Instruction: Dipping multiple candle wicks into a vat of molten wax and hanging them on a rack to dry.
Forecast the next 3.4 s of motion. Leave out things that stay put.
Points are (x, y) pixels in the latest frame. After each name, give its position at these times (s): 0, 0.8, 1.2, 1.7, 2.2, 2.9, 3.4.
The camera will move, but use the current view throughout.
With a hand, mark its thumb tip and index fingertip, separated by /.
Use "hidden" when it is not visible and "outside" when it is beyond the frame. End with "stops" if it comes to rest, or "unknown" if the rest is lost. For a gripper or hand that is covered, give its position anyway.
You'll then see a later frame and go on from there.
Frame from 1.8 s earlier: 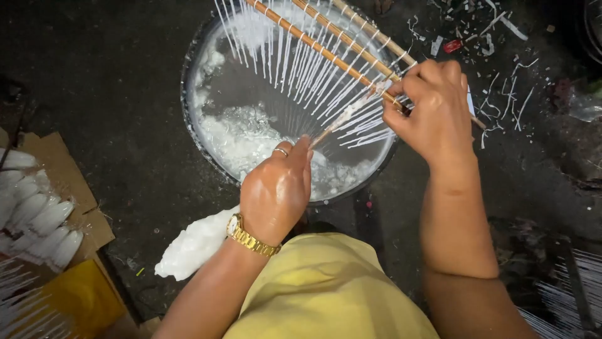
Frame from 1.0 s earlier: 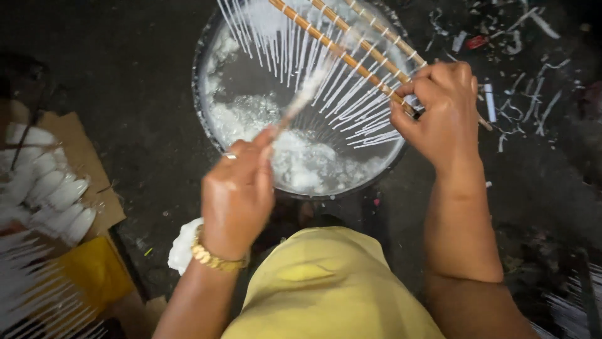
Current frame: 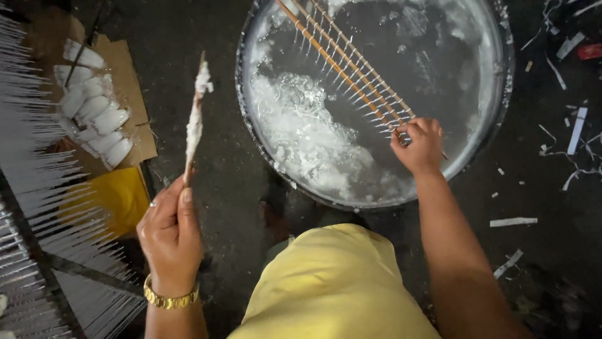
bunch of three wooden rods with hanging wicks: (346, 68) (378, 68) (397, 64) (390, 86) (431, 96) (413, 158) (288, 195)
wax-coated wooden stick: (190, 165) (208, 187) (263, 190) (320, 193) (343, 182) (306, 186) (275, 255)
left hand: (187, 193)/(187, 173) (199, 211)/(209, 187) (248, 210)/(259, 196) (312, 204)/(317, 190) (331, 194)/(338, 180) (291, 196)/(294, 196) (258, 267)/(267, 247)
right hand: (394, 134)/(399, 134) (428, 144)/(437, 140) (451, 154)/(467, 150) (436, 159)/(451, 158) (513, 218)/(522, 208) (484, 265)/(495, 264) (381, 287)/(387, 278)

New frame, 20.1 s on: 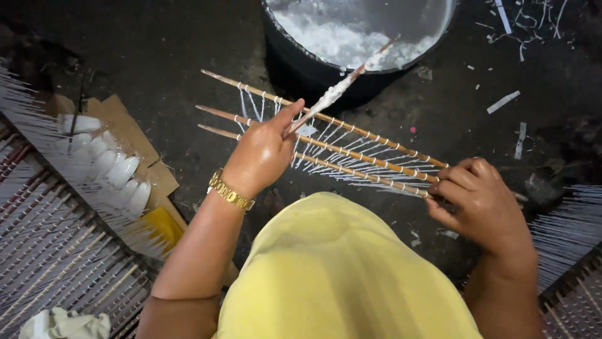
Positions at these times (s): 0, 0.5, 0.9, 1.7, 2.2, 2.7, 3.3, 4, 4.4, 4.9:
wax-coated wooden stick: (299, 123) (316, 135) (317, 137) (359, 158) (381, 175) (272, 110) (291, 115) (300, 114) (259, 93) (148, 93)
left hand: (287, 137)/(302, 100) (297, 147)/(318, 109) (301, 148)/(321, 109) (338, 164)/(363, 135) (358, 174)/(389, 148) (269, 126)/(292, 102) (274, 126)/(296, 97) (283, 129)/(304, 99) (250, 107)/(267, 76) (177, 74)/(173, 65)
right hand: (431, 197)/(435, 193) (425, 199)/(433, 199) (423, 200)/(430, 198) (413, 199)/(429, 200) (411, 201)/(423, 200) (421, 205)/(428, 204) (428, 211)/(432, 207) (430, 213)/(435, 211) (431, 215)/(435, 212) (437, 208)/(444, 207)

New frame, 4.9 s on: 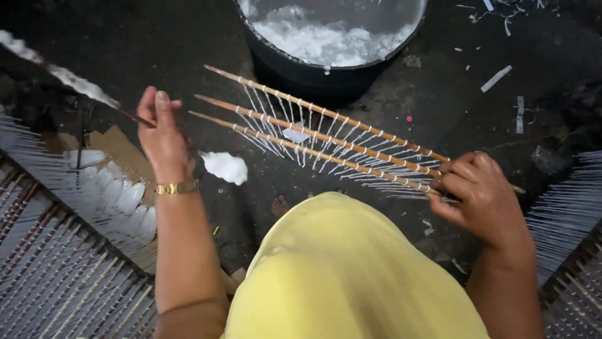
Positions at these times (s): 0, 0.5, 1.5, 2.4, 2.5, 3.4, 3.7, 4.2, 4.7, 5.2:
bunch of three wooden rods with hanging wicks: (340, 142) (337, 137) (343, 134) (349, 128) (354, 126) outside outside outside outside outside
wax-coated wooden stick: (136, 118) (177, 110) (251, 132) (338, 149) (344, 146) (222, 143) (234, 163) (255, 201) (299, 161) (307, 171)
left hand: (161, 96)/(157, 88) (196, 88)/(204, 75) (246, 142)/(260, 113) (317, 157)/(345, 122) (320, 155)/(347, 116) (235, 133)/(235, 116) (238, 167)/(238, 158) (267, 200)/(267, 199) (305, 155)/(307, 149) (314, 168)/(314, 161)
right hand: (433, 190)/(440, 188) (430, 189)/(437, 185) (439, 180)/(445, 175) (445, 170)/(453, 167) (450, 167)/(457, 162) outside outside outside outside outside

